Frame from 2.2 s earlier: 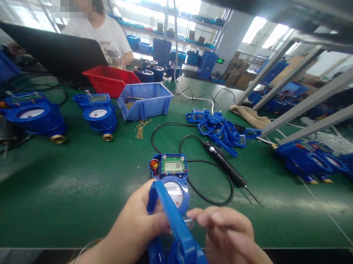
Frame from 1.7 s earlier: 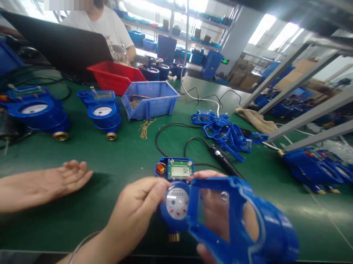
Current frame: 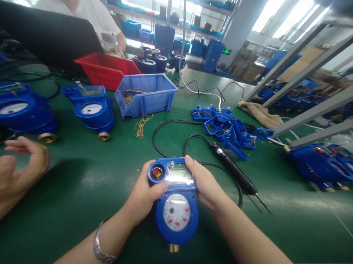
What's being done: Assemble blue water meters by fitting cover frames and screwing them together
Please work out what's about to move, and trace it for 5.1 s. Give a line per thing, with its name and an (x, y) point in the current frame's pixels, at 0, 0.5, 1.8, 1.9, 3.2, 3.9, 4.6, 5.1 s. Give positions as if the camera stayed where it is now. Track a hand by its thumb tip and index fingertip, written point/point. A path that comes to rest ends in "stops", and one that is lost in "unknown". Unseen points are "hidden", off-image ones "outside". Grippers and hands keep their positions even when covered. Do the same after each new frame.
blue cover frame with clear window: (172, 175) (171, 174) (156, 166) (154, 165) (172, 174) (174, 174) hidden hidden
blue water meter with brass fittings: (175, 204) (177, 203) (134, 170) (129, 166) (171, 204) (176, 203) (167, 179) (165, 182)
bunch of blue cover frames: (220, 125) (220, 125) (162, 107) (148, 102) (33, 181) stops
right hand: (184, 154)/(177, 160) (195, 147)/(189, 152) unknown

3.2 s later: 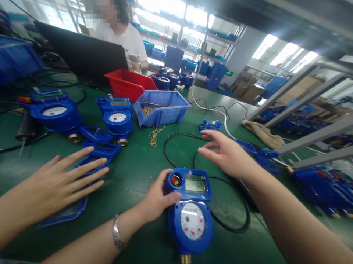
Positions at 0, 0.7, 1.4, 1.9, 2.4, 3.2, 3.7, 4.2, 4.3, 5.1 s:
blue water meter with brass fittings: (190, 213) (193, 213) (183, 188) (181, 192) (178, 192) (169, 186) (159, 176) stops
small brass screws: hidden hidden hidden hidden hidden hidden hidden (156, 141) (156, 140) (181, 149)
left hand: (183, 192)/(177, 172) (191, 192)/(187, 181) (165, 190)/(169, 168) (177, 184)/(181, 189) (178, 190)/(180, 187) (172, 187)/(178, 180) (154, 175)/(159, 176) (154, 174)/(160, 172) (154, 174)/(160, 171) (155, 175)/(159, 177)
right hand: (197, 149)/(197, 134) (204, 188)/(191, 177) (197, 202)/(200, 181) (196, 216)/(196, 206) (185, 201)/(181, 199) (171, 194)/(171, 195) (162, 141)/(161, 140) (151, 144)/(151, 142) (151, 143)/(151, 140) (180, 146)/(183, 147)

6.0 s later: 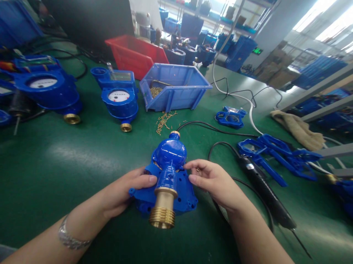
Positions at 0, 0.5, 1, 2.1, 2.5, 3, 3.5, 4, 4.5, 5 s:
blue water meter with brass fittings: (167, 180) (167, 175) (166, 175) (171, 173) (172, 173) (173, 175) (173, 174) (174, 174) (184, 186) (184, 184)
small brass screws: (197, 170) (199, 162) (194, 198) (210, 216) (183, 215) (181, 208) (181, 213) hidden hidden hidden
black electric screwdriver: (266, 192) (266, 192) (266, 192) (266, 192) (266, 192) (266, 192) (266, 192) (266, 192) (262, 175) outside
left hand: (160, 178)/(169, 177) (161, 174)/(169, 172) (160, 175)/(167, 173) (167, 175)/(171, 174) (173, 177)/(172, 177) (176, 178)/(175, 178) (174, 178)/(174, 175) (174, 177)/(173, 173) (181, 187)/(180, 183) (181, 188)/(183, 184)
right hand: (188, 177)/(183, 168) (197, 164)/(198, 160) (190, 202)/(196, 202) (209, 213)/(213, 204) (184, 214)/(186, 215) (179, 206)/(182, 201) (179, 211)/(184, 207) (218, 189)/(220, 181) (260, 183)/(271, 168) unknown

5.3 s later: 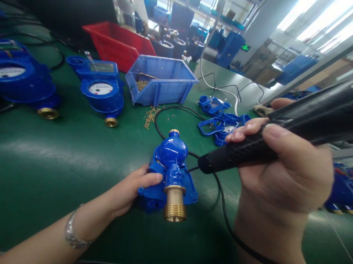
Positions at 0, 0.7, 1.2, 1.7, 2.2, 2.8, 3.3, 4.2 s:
black electric screwdriver: (276, 136) (241, 120) (246, 128) (319, 200) (314, 190) (260, 198) (234, 220) (280, 177)
right hand: (263, 126)/(284, 100) (206, 137)/(217, 123) (209, 139)/(220, 125) unknown

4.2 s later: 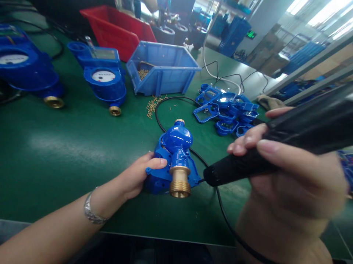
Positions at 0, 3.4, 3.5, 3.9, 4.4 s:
black electric screwdriver: (281, 147) hidden (222, 151) (210, 144) (238, 140)
left hand: (170, 161)/(175, 157) (169, 166)/(171, 151) (168, 167)/(169, 152) stops

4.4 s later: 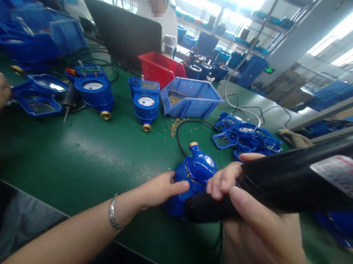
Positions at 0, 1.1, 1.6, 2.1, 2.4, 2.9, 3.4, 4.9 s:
blue water meter with brass fittings: (193, 180) (194, 186) (193, 184) (199, 188) (199, 189) (200, 188) (198, 188) (201, 197)
black electric screwdriver: (276, 187) hidden (281, 190) (282, 170) (267, 152) (255, 149) (237, 142) (345, 183)
left hand: (189, 180)/(188, 176) (189, 174)/(190, 180) (189, 178)/(188, 184) (191, 186)/(182, 166) (193, 190)/(186, 172) (193, 189)/(185, 171) (192, 189)/(184, 172) (196, 213)/(185, 191)
right hand: (232, 182)/(245, 158) (228, 184)/(244, 156) (238, 188)/(256, 155) (316, 149)/(310, 131) (271, 141)/(286, 119) (268, 132)/(265, 123) (220, 144)/(232, 128) (315, 164)/(310, 162)

